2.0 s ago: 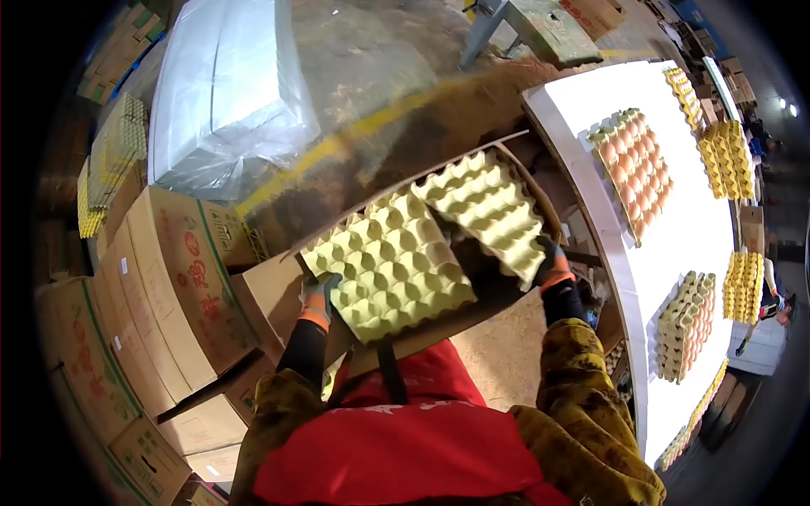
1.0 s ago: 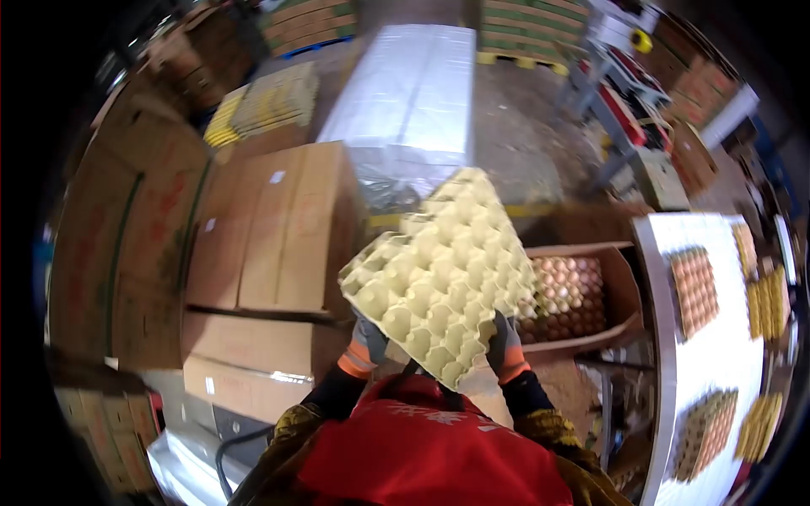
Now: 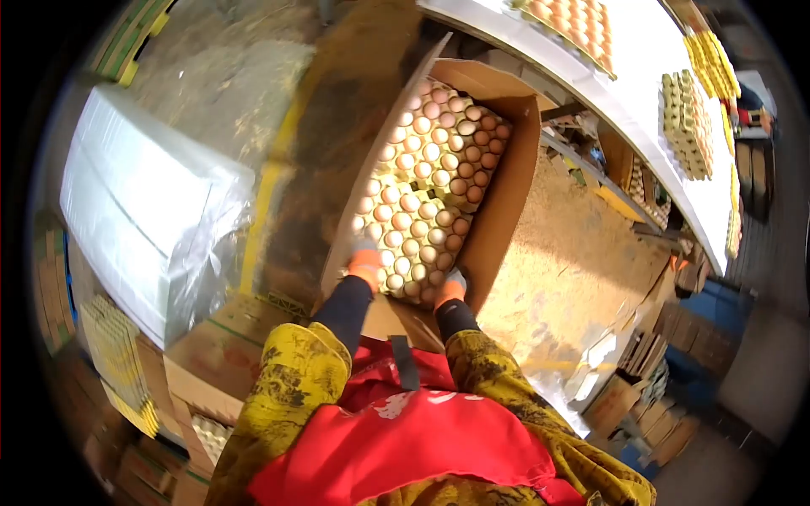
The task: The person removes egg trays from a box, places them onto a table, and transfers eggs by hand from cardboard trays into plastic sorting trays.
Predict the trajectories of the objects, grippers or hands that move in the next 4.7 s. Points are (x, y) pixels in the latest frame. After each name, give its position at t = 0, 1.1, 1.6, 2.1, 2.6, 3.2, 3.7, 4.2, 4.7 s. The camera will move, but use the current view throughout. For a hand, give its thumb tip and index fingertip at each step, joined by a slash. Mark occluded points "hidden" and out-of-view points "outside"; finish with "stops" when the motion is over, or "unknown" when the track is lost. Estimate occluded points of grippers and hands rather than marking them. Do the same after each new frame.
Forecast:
stack of filled cardboard egg trays: (408, 243) (406, 237) (431, 234) (612, 300) (692, 309) (738, 248) (731, 213) stops
left hand: (371, 239)/(369, 239) (364, 207)/(372, 210) (380, 170)/(402, 177) (616, 260)/(611, 257) (707, 274)/(703, 280) (746, 228)/(743, 231) (721, 180)/(715, 175) (747, 243)/(744, 239) (740, 227)/(734, 225)
right hand: (448, 264)/(440, 268) (453, 264)/(452, 264) (487, 255)/(476, 245) (628, 308)/(620, 291) (693, 329)/(686, 320) (742, 263)/(737, 257) (735, 226)/(730, 221) (746, 256)/(746, 252) (739, 236)/(736, 232)

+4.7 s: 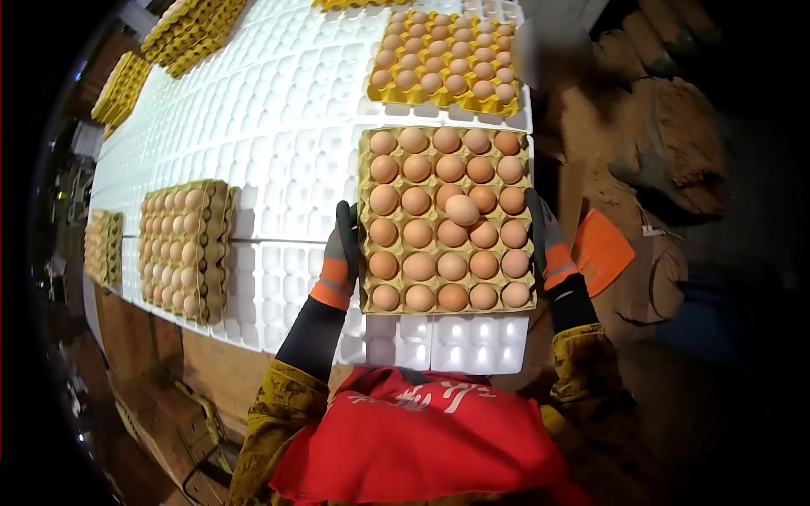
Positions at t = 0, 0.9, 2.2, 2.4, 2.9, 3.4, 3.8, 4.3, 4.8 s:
cardboard egg tray with brown eggs: (447, 219) (412, 306) (409, 298) stops
brown egg: (462, 210) (462, 210) (389, 406) hidden hidden hidden hidden hidden hidden
brown egg: (383, 200) (383, 200) (383, 200) (383, 200) (348, 285) (367, 146) (424, 106) stops
brown egg: hidden hidden hidden hidden (398, 348) (481, 141) (458, 108) stops
left hand: (342, 202)/(371, 202) (295, 300)/(330, 287) (339, 374)/(343, 354) (297, 372)/(304, 336) (337, 312)/(329, 289) (364, 155)/(358, 132) (423, 103)/(416, 93) (404, 87)/(401, 68) (372, 102)/(382, 89)
right hand: (527, 198)/(524, 188) (506, 294)/(502, 276) (395, 414)/(392, 384) (371, 395)/(371, 372) (394, 379)/(401, 345) (483, 150)/(496, 128) (461, 107)/(468, 88) (509, 99)/(505, 85) (506, 105)/(505, 92)

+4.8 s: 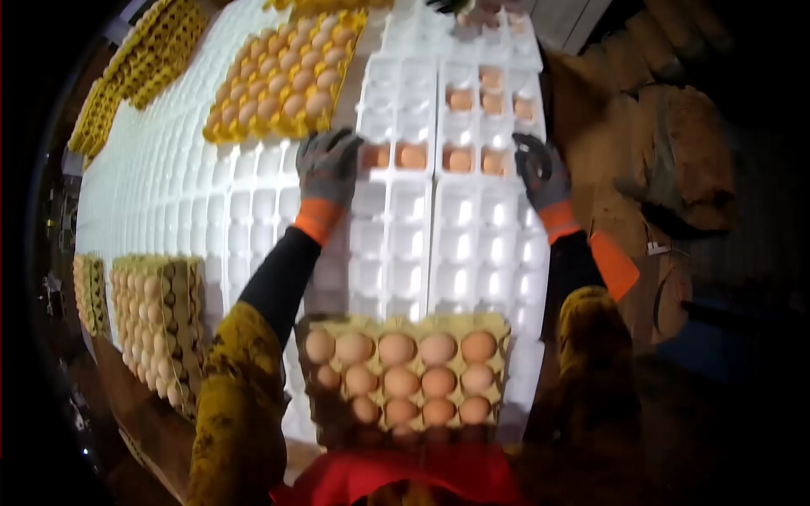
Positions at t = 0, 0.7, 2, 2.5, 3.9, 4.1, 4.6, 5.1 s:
left hand: (345, 157)/(357, 140) (392, 499)/(395, 482) (428, 472)/(439, 460) (390, 389)/(372, 353) (371, 485)/(373, 468) (406, 483)/(416, 471) (409, 466)/(411, 452) (390, 438)/(389, 418)
right hand: (519, 156)/(518, 139) (479, 495)/(481, 480) (475, 465)/(485, 444) (530, 303)/(542, 261) (497, 472)/(503, 455) (482, 453)/(479, 439) (438, 464)/(441, 445) (442, 444)/(437, 417)

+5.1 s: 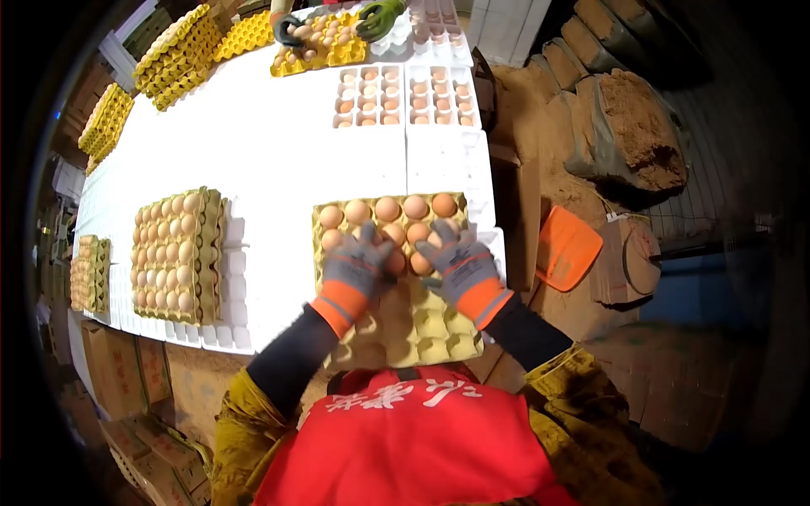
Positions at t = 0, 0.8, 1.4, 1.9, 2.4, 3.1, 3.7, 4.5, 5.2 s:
brown egg: (394, 262) (390, 145) stops
brown egg: (421, 262) (420, 144) stops
brown egg: (387, 209) (387, 209) (387, 209) hidden hidden (385, 205) (390, 166) stops
brown egg: (415, 206) (415, 206) (415, 206) (415, 206) (415, 206) (416, 206) (421, 165) stops
brown egg: (443, 205) (443, 205) (443, 205) (443, 205) (444, 207) (428, 187) (446, 165) stops
brown egg: (448, 231) (448, 231) (448, 231) (485, 219) hidden hidden (466, 172) stops
left hand: (386, 280)/(384, 253) (370, 140)/(374, 125) (343, 184)/(346, 160) (398, 217)/(402, 206) (365, 230)/(364, 215) (376, 206)/(375, 187) (367, 163)/(377, 144) (305, 316)/(303, 285) (326, 267)/(325, 241)
right hand: (429, 281)/(421, 247) (452, 120)/(446, 118) (473, 180)/(469, 158) (486, 222)/(481, 200) (450, 214)/(449, 190) (417, 210)/(416, 188) (453, 150)/(447, 141) (385, 318)/(377, 288) (361, 290)/(362, 256)

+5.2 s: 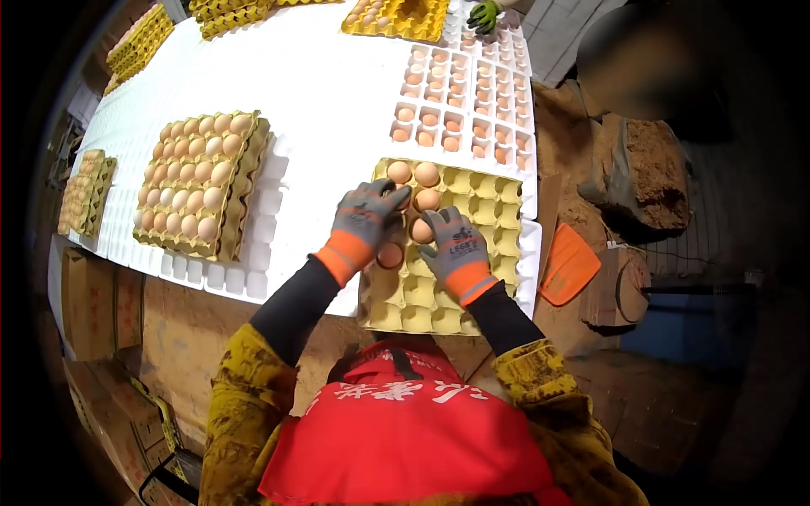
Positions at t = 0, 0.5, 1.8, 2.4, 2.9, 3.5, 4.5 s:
brown egg: (427, 175) (427, 175) (427, 175) (427, 175) (427, 174) (549, 190) hidden
left hand: (392, 219)/(401, 191) (402, 176)/(407, 158) (398, 135)/(400, 126) (354, 245)/(351, 232) (316, 315)/(313, 300) (365, 282)/(349, 252) (402, 277)/(368, 240)
right hand: (423, 249)/(431, 216) (434, 219)/(436, 185) (526, 175)/(526, 164) (467, 143)/(458, 134) (444, 172)/(439, 149) (545, 196)/(554, 180) (511, 291)/(536, 251)

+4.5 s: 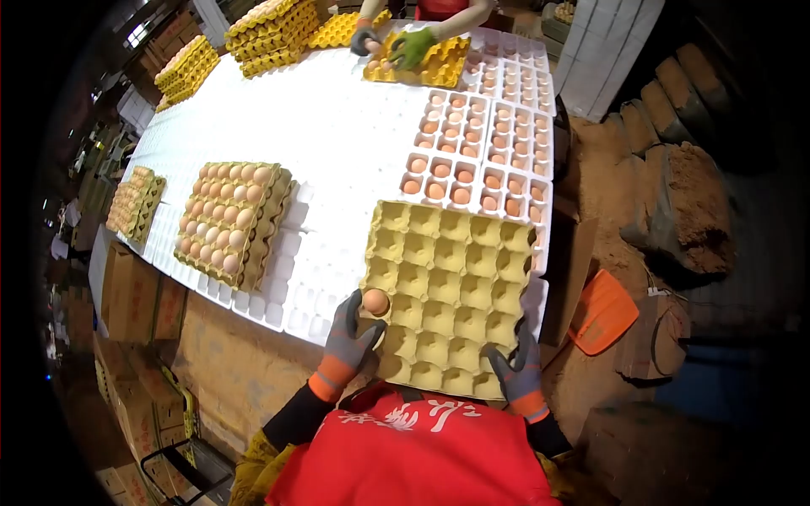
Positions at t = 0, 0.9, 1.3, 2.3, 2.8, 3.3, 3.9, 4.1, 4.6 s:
cardboard egg tray with brown eggs: (447, 297) (510, 156) stops
cardboard egg tray with brown eggs: hidden (438, 300) (399, 294) (338, 277) stops
left hand: (383, 327)/(358, 290) (366, 295)/(364, 288) (315, 287)/(320, 276) (322, 351)/(329, 324) (325, 323)/(332, 311) (324, 305)/(336, 285) (431, 294)/(434, 265) (447, 281)/(450, 260) (440, 267)/(450, 243)
right hand: (493, 353)/(525, 313) (508, 316)/(516, 301) (462, 309)/(476, 295) (374, 353)/(375, 328) (375, 331)/(384, 302) (385, 304)/(396, 277) (489, 298)/(504, 279) (493, 283)/(500, 262) (525, 288)/(527, 264)

